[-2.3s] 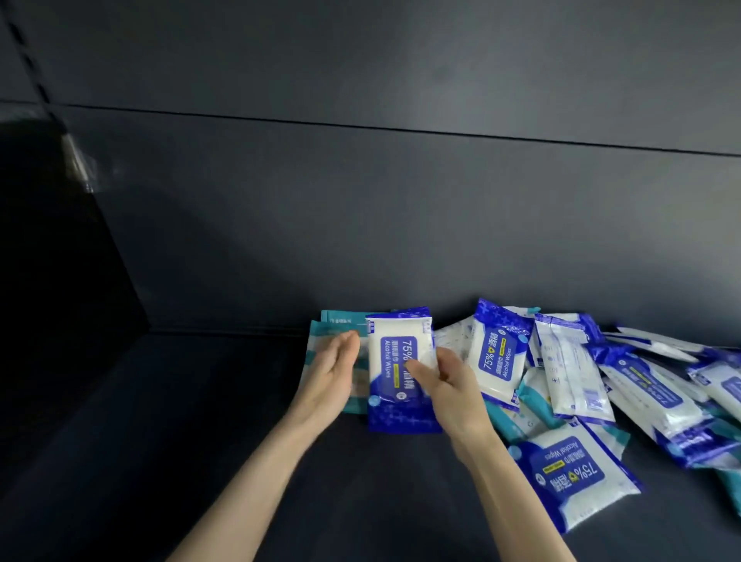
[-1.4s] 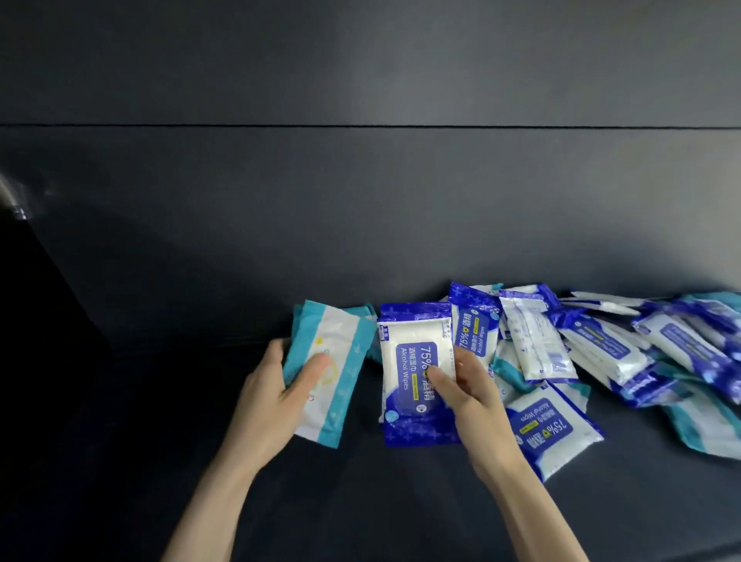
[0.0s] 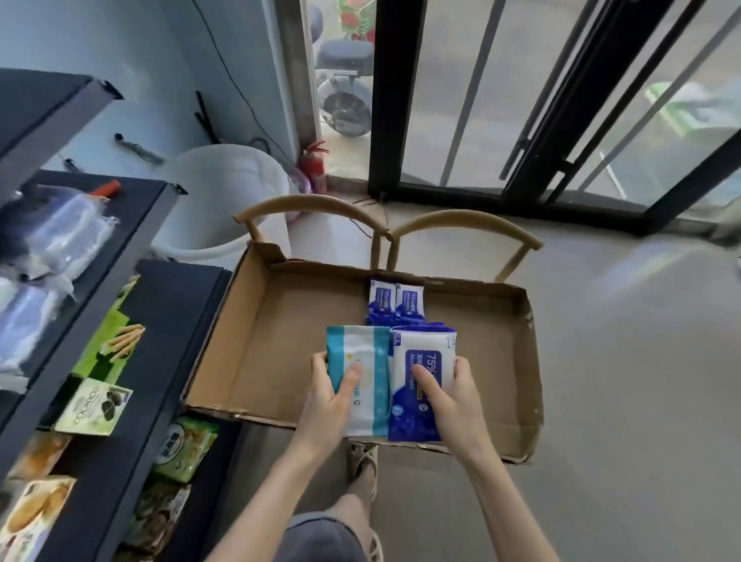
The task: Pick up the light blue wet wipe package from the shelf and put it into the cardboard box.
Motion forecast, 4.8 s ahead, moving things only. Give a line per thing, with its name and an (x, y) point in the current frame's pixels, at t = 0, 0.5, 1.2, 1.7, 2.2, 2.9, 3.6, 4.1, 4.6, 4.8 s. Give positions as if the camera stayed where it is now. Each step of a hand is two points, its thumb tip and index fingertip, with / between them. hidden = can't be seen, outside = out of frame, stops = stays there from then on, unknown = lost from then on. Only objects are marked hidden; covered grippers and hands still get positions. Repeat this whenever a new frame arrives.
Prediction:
light blue wet wipe packs: (359, 380) (381, 330) (381, 345) (382, 345) (373, 346) stops
dark blue alcohol wipe packs: (421, 382) (415, 334) (408, 349) (409, 347) stops
left hand: (360, 361)/(350, 357) (382, 318)/(375, 321) (381, 335)/(365, 331) (378, 338)/(371, 338) (336, 337)/(332, 331) outside unknown
right hand: (413, 364)/(427, 359) (412, 321)/(422, 324) (405, 338)/(419, 334) (410, 340)/(417, 338) (363, 315)/(364, 309) outside outside outside outside outside

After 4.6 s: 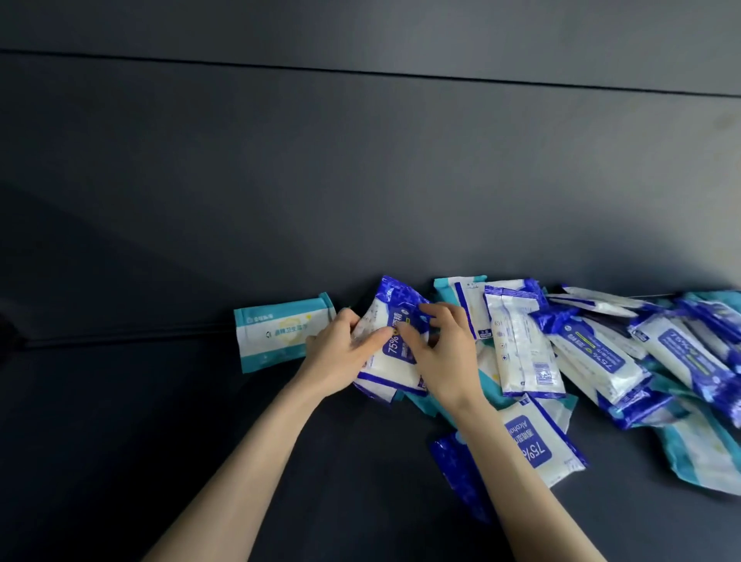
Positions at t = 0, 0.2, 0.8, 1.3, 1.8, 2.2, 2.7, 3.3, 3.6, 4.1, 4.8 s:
dark blue alcohol wipe packs: (395, 336) (391, 342) (402, 347) (413, 328) (451, 345) (445, 344) (489, 377) outside hidden hidden outside
dark blue alcohol wipe packs: (593, 353) (593, 353) (593, 353) (569, 331) (572, 348) (518, 339) (606, 379) outside hidden hidden hidden
left hand: (391, 325)/(366, 335) (380, 331)/(369, 322) (405, 332)/(374, 323) (413, 311)/(391, 303) (451, 330)/(436, 331) (445, 329)/(430, 330) (481, 359)/(472, 348) outside unknown
right hand: (399, 321)/(416, 304) (436, 314)/(450, 295) (474, 325)/(506, 295) (549, 326)/(578, 317) (550, 334)/(602, 332) (500, 320)/(528, 332) (601, 361)/(589, 346) outside unknown

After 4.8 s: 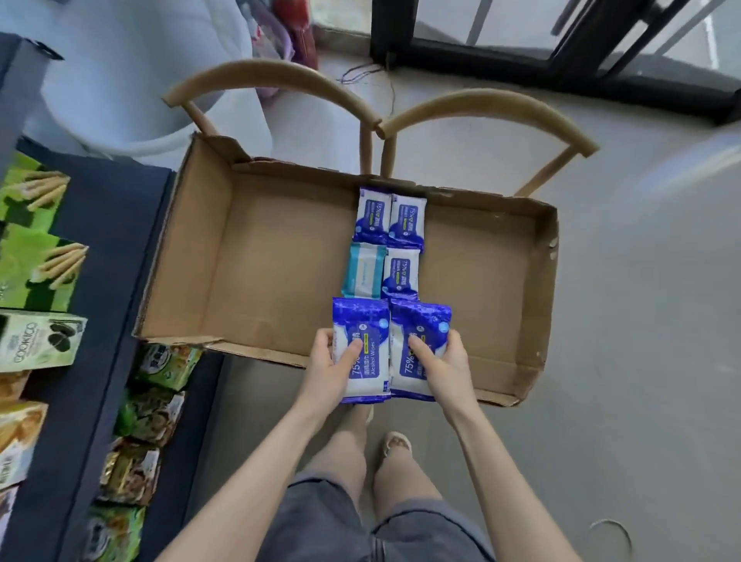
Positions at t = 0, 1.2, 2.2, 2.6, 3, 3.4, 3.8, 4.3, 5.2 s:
dark blue alcohol wipe packs: (361, 349) (358, 332) (346, 386) (346, 386) hidden hidden hidden hidden hidden
dark blue alcohol wipe packs: (418, 349) (395, 332) (375, 397) (375, 397) hidden hidden hidden hidden hidden
left hand: (360, 337)/(350, 336) (356, 327)/(346, 319) (87, 497)/(73, 462) outside outside unknown
right hand: (410, 333)/(424, 327) (389, 323)/(408, 314) (153, 431)/(139, 398) outside outside unknown

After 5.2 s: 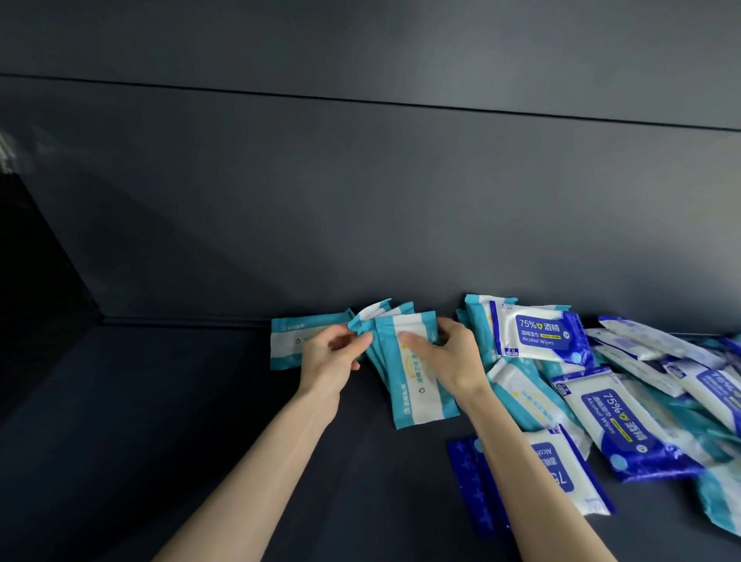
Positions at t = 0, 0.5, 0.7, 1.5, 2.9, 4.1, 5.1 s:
light blue wet wipe packs: (359, 333) (340, 358) (332, 365) (350, 503) hidden outside outside
light blue wet wipe packs: (416, 369) (402, 368) (399, 374) (487, 511) hidden outside outside
left hand: (369, 334)/(366, 334) (354, 346)/(324, 315) (347, 358)/(307, 322) (361, 484)/(356, 445) unknown
right hand: (400, 332)/(409, 328) (401, 329)/(410, 332) (395, 343)/(404, 336) (518, 481)/(499, 452) unknown

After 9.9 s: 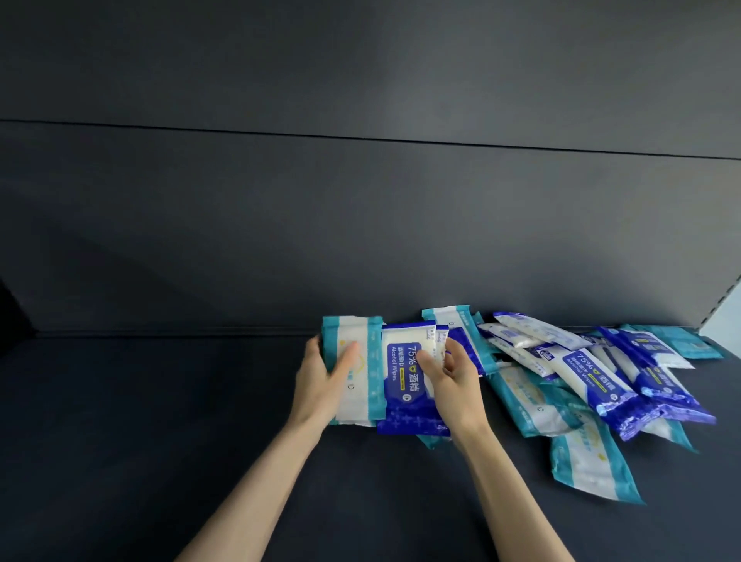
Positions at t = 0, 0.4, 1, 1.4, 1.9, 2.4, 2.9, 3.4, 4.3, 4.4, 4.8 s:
dark blue alcohol wipe packs: (413, 378) (415, 380) (402, 368) (372, 376) outside hidden hidden hidden outside outside outside
light blue wet wipe packs: (353, 369) (338, 369) (316, 347) (275, 334) (301, 530) hidden hidden outside outside outside outside
left hand: (350, 340)/(336, 337) (344, 344)/(325, 335) (327, 327)/(309, 307) (288, 314)/(275, 299) (323, 490)/(323, 452) unknown
right hand: (419, 344)/(435, 328) (424, 349)/(435, 339) (414, 344)/(422, 329) (391, 346)/(397, 334) outside/(478, 537) unknown

